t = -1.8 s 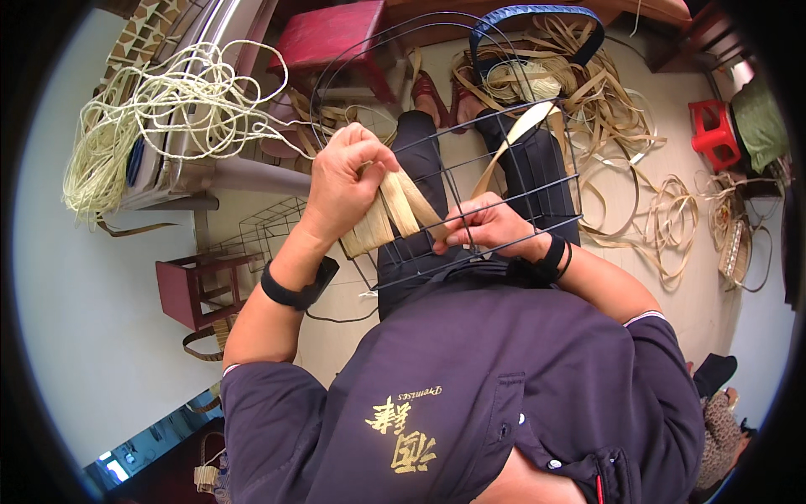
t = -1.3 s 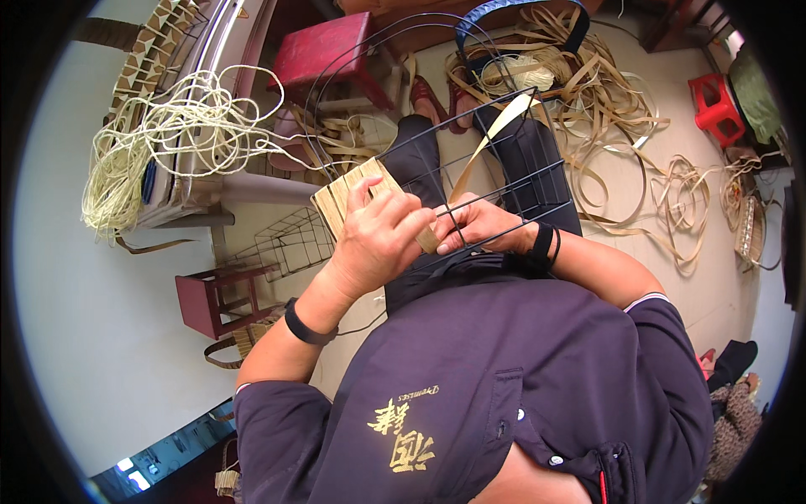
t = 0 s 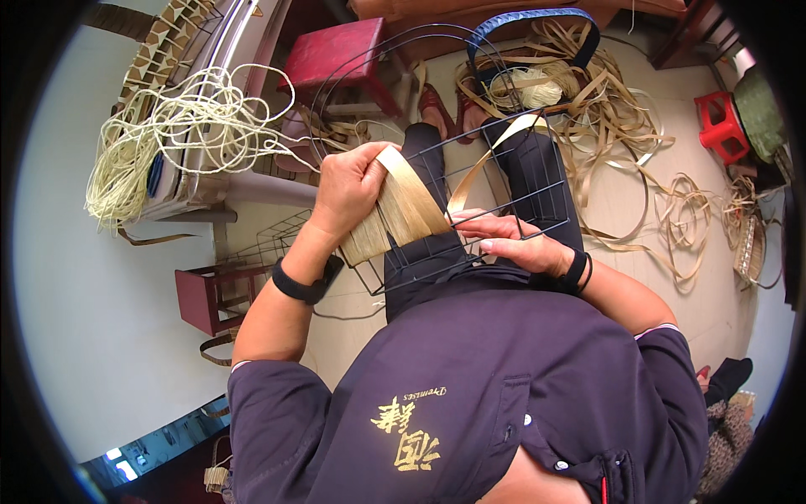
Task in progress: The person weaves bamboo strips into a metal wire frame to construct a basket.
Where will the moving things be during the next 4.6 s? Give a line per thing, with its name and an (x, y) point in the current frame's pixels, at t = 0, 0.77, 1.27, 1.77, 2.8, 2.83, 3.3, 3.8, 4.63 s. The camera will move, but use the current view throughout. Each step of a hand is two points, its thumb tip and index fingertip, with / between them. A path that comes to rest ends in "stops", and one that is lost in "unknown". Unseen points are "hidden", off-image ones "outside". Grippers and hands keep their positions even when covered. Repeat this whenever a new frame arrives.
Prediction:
black wire basket frame, partly woven: (447, 195) (436, 189) (428, 176) (432, 183) (443, 194) (439, 194) (439, 195) (446, 195) (439, 191)
long flat tan bamboo strip: (418, 195) (429, 173) (448, 162) (687, 161) (567, 247) (563, 246) (623, 188) (548, 267) (531, 268)
left hand: (386, 158)/(393, 148) (395, 141)/(407, 135) (396, 148)/(407, 145) (382, 141)/(390, 140) (395, 132)/(391, 143) (390, 134)/(386, 145) (389, 137)/(386, 150) (391, 130)/(389, 139) (380, 135)/(381, 146)
right hand: (483, 248)/(453, 227) (433, 217)/(430, 161) (464, 206)/(460, 219) unknown

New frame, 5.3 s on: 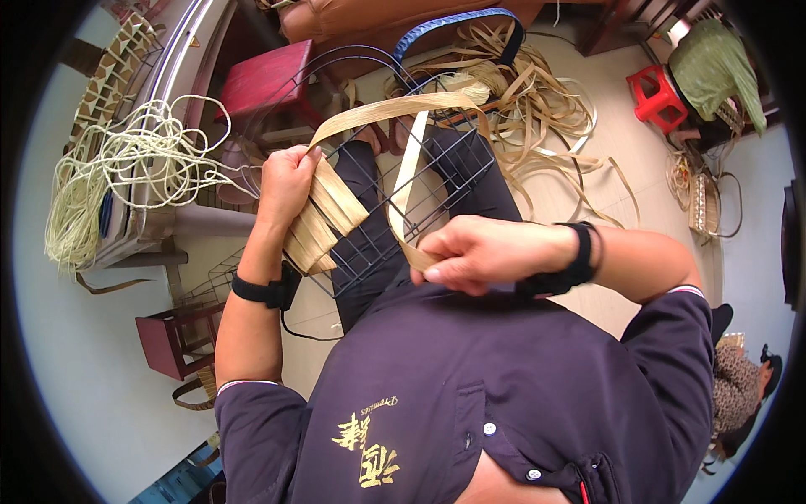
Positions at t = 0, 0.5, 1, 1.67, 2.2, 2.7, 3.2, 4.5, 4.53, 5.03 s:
long flat tan bamboo strip: (419, 258) (582, 204) (433, 245) (501, 264) (561, 169) (477, 244) (548, 208) (341, 98) (343, 101) (346, 135)
left hand: (316, 148)/(318, 161) (319, 151)/(318, 164) (320, 145)/(319, 160) (316, 150)/(316, 161) (313, 152)/(314, 163) (319, 146)/(318, 158) (309, 157)/(314, 174) (316, 160)/(325, 178) (316, 161)/(326, 178) (320, 161)/(324, 187)

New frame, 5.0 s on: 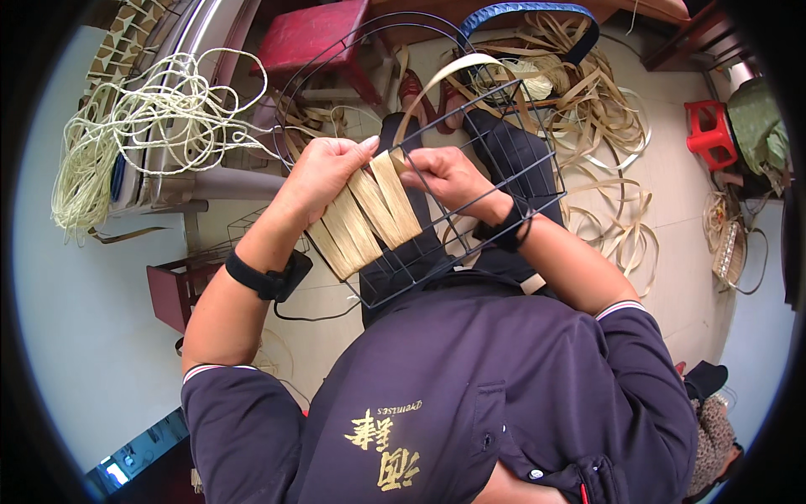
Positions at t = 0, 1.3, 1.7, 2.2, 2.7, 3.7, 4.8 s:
black wire basket frame, partly woven: (428, 192) (437, 189) (432, 199) (417, 208) (418, 211) (424, 220) (424, 210)
long flat tan bamboo strip: (409, 116) (434, 232) (419, 193) (424, 204) (426, 210) (442, 206) (407, 178)
left hand: (376, 141)/(375, 170) (423, 219)/(431, 205) (403, 165)/(404, 140) (397, 176)/(409, 162) (396, 174)/(394, 178) (394, 176)/(391, 174) (392, 186)/(391, 175)
right hand: (400, 181)/(410, 176) (461, 246)/(436, 238) (496, 284)/(492, 256) (419, 195)/(424, 187) (430, 201)/(409, 176) (430, 186)/(424, 176) (378, 129)/(370, 129)

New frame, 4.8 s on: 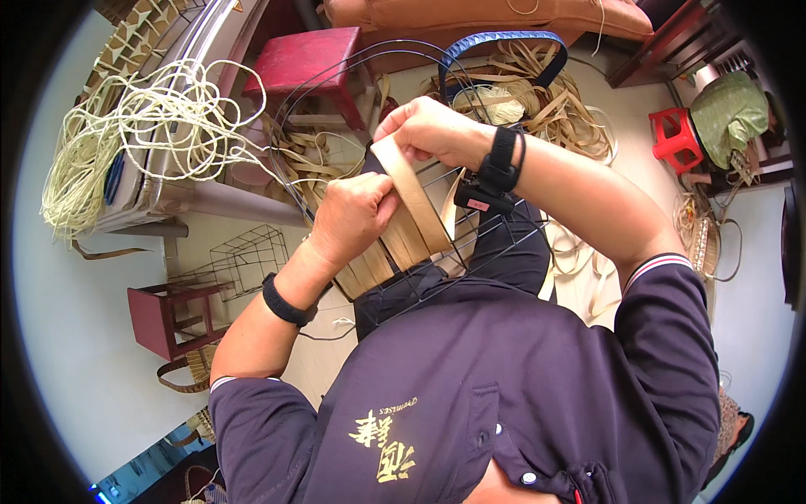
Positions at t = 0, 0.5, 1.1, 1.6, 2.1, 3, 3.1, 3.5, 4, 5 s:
black wire basket frame, partly woven: (426, 217) (430, 221) (430, 214) (427, 203) (427, 208) (423, 201) (427, 201) (423, 202) (428, 208) (419, 182)
long flat tan bamboo strip: (409, 189) (468, 243) (621, 120) (467, 273) (545, 267) (623, 234) (617, 228) (471, 259) (620, 255) (559, 265)
left hand: (395, 196)/(395, 186) (400, 179)/(396, 179) (406, 171)/(400, 167) (396, 170)/(390, 166) (393, 170)/(388, 169) (391, 165)/(388, 165) (394, 164)/(390, 163) (392, 161)/(386, 161) (393, 162)/(390, 160) (378, 154)/(374, 155)
right hand: (383, 144)/(374, 144) (557, 365)/(493, 361) (725, 127)/(714, 113) (486, 301)/(483, 281) (721, 171)/(724, 148) (784, 258)/(778, 242) unknown

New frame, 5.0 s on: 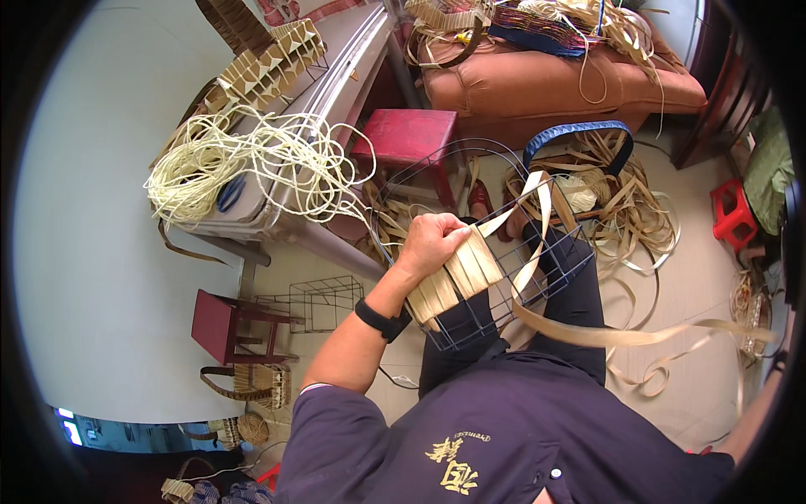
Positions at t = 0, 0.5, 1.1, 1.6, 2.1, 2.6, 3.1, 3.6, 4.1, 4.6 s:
black wire basket frame, partly woven: (494, 258) (488, 266) (493, 261) (491, 264) (484, 263) (486, 267) (482, 275) (491, 279) stops
long flat tan bamboo strip: (604, 338) (579, 338) (535, 340) (618, 318) (582, 334) (574, 298) (491, 230) (503, 240) (516, 240) (528, 245)
left hand: (463, 231)/(459, 231) (466, 233)/(459, 231) (467, 230)/(461, 228) (465, 233)/(459, 233) (460, 226)/(455, 226) (458, 233)/(455, 232) (458, 228)/(458, 230) (464, 240)/(464, 243) (463, 249)/(462, 252) (465, 248)/(465, 252)
right hand: (777, 268)/(777, 260) (640, 362)/(627, 357) (702, 271)/(695, 255) (696, 313)/(690, 316) (745, 256)/(747, 244) (633, 303)/(623, 304) (744, 284)/(746, 275) (513, 258)/(509, 253) (486, 274)/(482, 253) (484, 269)/(484, 261)

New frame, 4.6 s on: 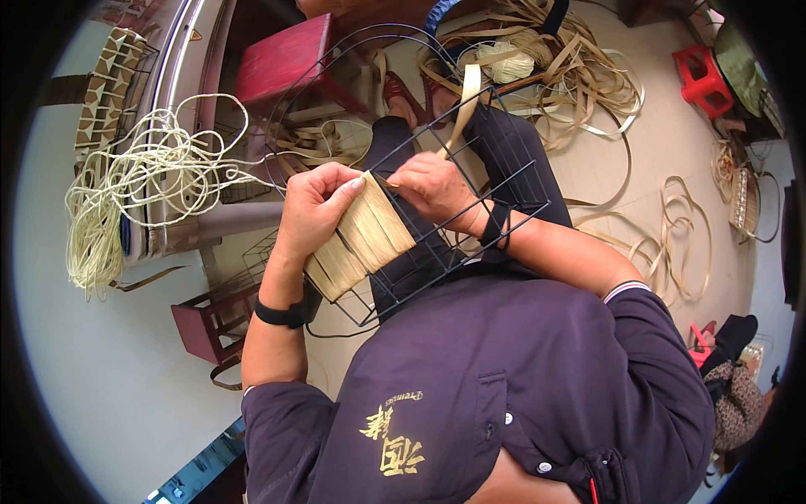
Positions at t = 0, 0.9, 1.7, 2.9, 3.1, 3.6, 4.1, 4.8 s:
black wire basket frame, partly woven: (413, 208) (420, 208) (412, 201) (407, 201) (408, 203) (375, 220) (382, 213) (377, 209)
long flat tan bamboo strip: (447, 147) (439, 238) (441, 231) (436, 239) (438, 237) (394, 263) (403, 256) (405, 260)
left hand: (360, 180)/(364, 183) (355, 184)/(351, 160) (403, 236)/(400, 225) (387, 243)/(389, 233) (375, 255)/(369, 242) (333, 268)/(344, 271) (355, 254)/(365, 264) (383, 270)/(398, 250)
right hand: (399, 191)/(395, 182) (459, 272)/(427, 247) (453, 248)/(431, 244) (446, 256)/(421, 246) (448, 256)/(422, 247) (409, 283)/(397, 282) (413, 275)/(397, 277) (415, 277)/(396, 261)

